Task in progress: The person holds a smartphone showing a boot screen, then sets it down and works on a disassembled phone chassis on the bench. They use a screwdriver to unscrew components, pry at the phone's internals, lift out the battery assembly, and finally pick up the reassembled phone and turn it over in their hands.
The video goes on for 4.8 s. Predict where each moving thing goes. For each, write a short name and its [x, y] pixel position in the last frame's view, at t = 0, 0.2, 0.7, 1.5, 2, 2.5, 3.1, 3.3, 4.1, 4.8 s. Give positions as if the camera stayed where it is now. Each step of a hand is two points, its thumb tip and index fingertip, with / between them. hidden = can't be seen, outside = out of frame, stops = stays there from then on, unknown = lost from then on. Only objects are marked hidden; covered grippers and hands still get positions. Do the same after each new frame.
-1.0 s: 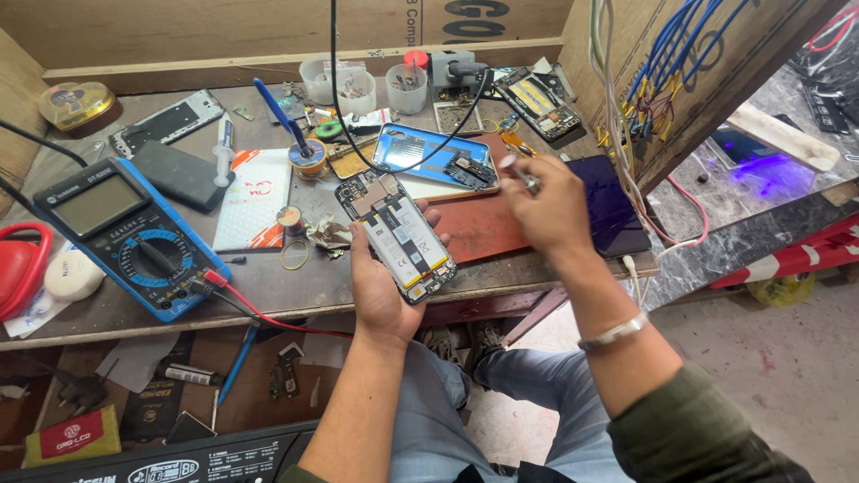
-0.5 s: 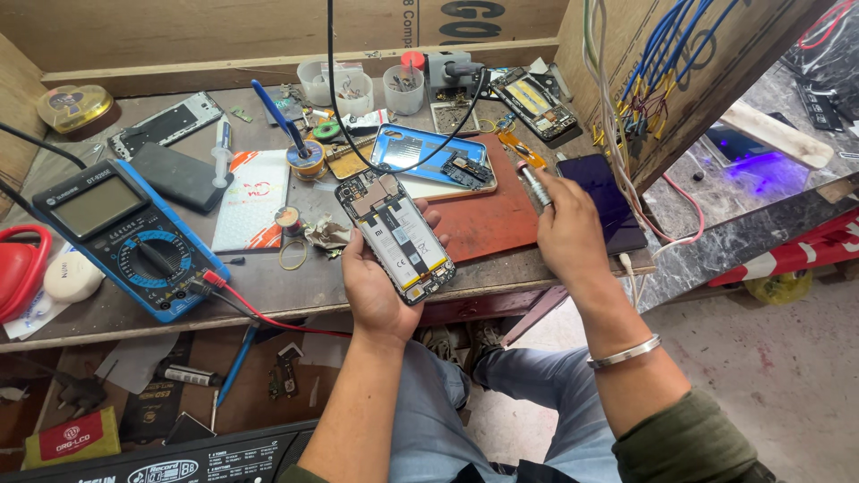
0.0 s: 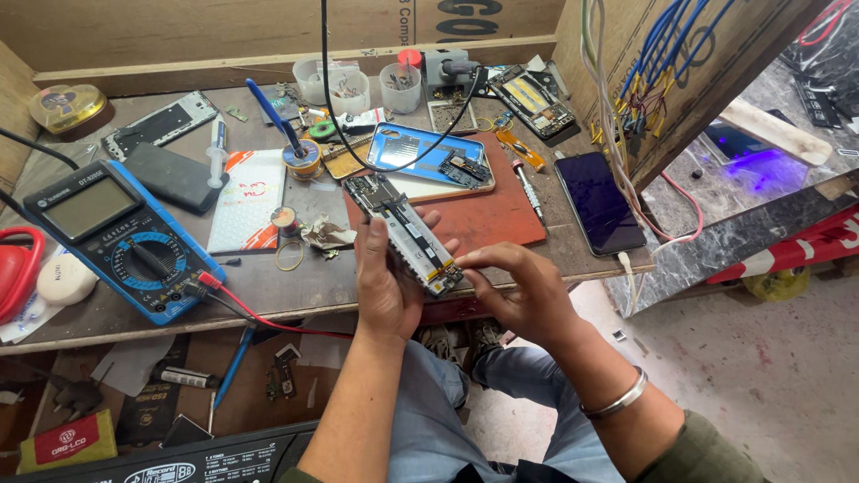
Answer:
black smartphone with exposed internals: [404, 233] [406, 236] [408, 236] [410, 238] [415, 236] [421, 240] stops
left hand: [371, 223]/[397, 206] [384, 226]/[391, 204] [389, 227]/[388, 203] [392, 226]/[383, 201] [383, 225]/[411, 206] [405, 233]/[409, 202] [393, 236]/[434, 215] [382, 234]/[443, 217] [382, 232]/[438, 226] [388, 233]/[436, 231]
right hand: [468, 275]/[477, 255] [465, 276]/[473, 258] [469, 282]/[473, 267] [469, 283]/[476, 276] [454, 281]/[460, 269] [450, 286]/[462, 256] [438, 298]/[457, 242] [449, 257]/[458, 203] [436, 260]/[443, 210] [436, 257]/[439, 211]

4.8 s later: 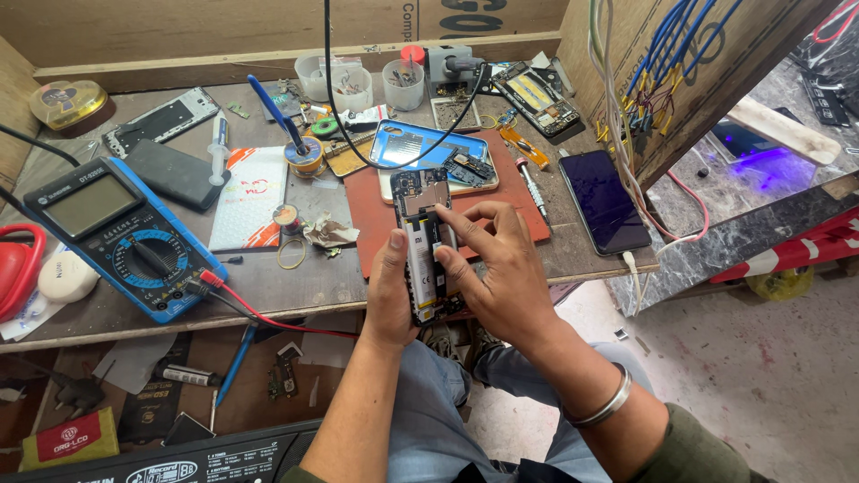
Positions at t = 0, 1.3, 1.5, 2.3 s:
black smartphone with exposed internals: [428, 244] [466, 200] [473, 192] [478, 205]
left hand: [392, 233]/[439, 230] [413, 237]/[407, 200] [427, 240]/[433, 214] [461, 249]/[427, 193]
right hand: [440, 256]/[443, 210] [500, 234]/[490, 215] [494, 228]/[483, 209] [493, 233]/[486, 220]

